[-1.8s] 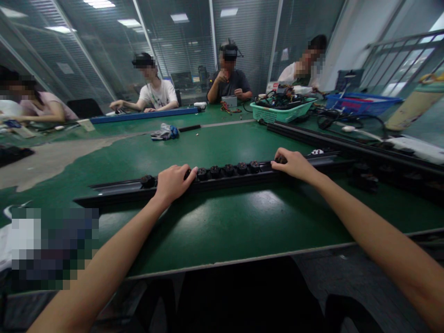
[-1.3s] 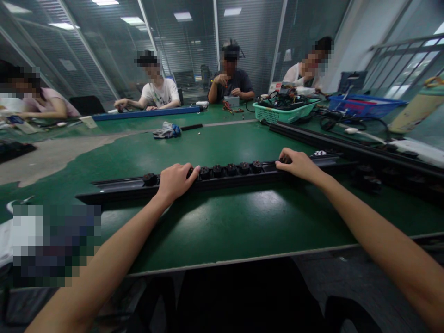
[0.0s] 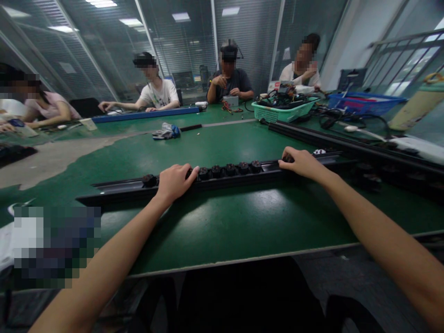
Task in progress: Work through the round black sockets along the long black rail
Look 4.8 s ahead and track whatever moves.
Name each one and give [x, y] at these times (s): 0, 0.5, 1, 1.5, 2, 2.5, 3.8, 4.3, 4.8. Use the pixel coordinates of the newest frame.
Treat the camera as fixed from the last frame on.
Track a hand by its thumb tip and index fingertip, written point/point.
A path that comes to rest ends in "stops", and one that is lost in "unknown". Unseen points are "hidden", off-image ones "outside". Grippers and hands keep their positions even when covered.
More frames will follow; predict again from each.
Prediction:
round black socket: [288, 159] [289, 160] [293, 158] [292, 158] [292, 158] [295, 159] [297, 158] [299, 158] [302, 157]
right hand: [278, 163]/[284, 161] [280, 163]/[285, 161] [282, 163]/[288, 160] [282, 161]/[287, 160] [282, 160]/[287, 160] [284, 160]/[295, 158] [289, 159]/[298, 157] [290, 158]/[300, 157] [293, 158]/[303, 157]

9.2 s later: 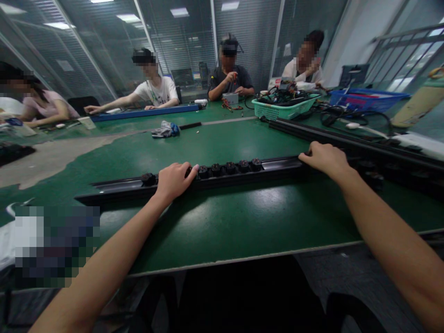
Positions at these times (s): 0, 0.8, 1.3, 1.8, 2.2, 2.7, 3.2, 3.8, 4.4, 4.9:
round black socket: [309, 154] [318, 152] [320, 151] [322, 150] [325, 150] [324, 150] [326, 151] [328, 152] [333, 150] [337, 150]
right hand: [299, 155]/[308, 155] [307, 154]/[318, 153] [311, 153]/[321, 153] [312, 153]/[324, 152] [314, 152]/[327, 152] [315, 152]/[325, 148] [315, 152]/[326, 152] [316, 154]/[326, 151] [321, 153]/[331, 152] [324, 153]/[335, 152]

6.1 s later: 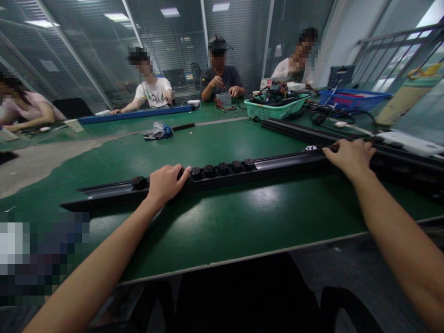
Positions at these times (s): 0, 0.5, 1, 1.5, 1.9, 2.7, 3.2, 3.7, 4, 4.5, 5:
round black socket: [334, 147] [336, 147] [335, 148] [337, 147] [341, 146] [356, 144] [322, 141] [306, 144] [294, 147] stops
right hand: [324, 146]/[335, 148] [326, 148]/[336, 147] [323, 153]/[335, 148] [324, 153]/[334, 145] [329, 152]/[337, 143] [342, 148]/[354, 140] [310, 146]/[318, 132] [308, 142]/[304, 138] [307, 141]/[301, 138] [307, 141]/[301, 151] [309, 141]/[304, 142]

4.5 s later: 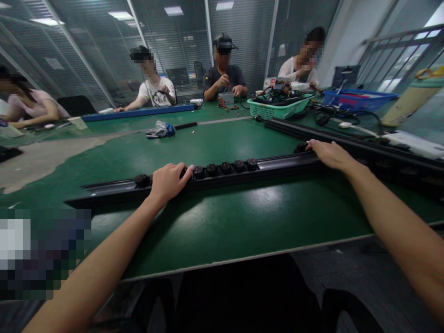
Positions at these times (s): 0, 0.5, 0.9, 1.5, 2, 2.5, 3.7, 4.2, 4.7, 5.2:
right hand: [311, 142]/[305, 151] [313, 141]/[307, 142] [267, 171]/[258, 149] [257, 182]/[245, 162] [257, 180]/[244, 163] [259, 174]/[245, 164] [257, 177]/[244, 168] stops

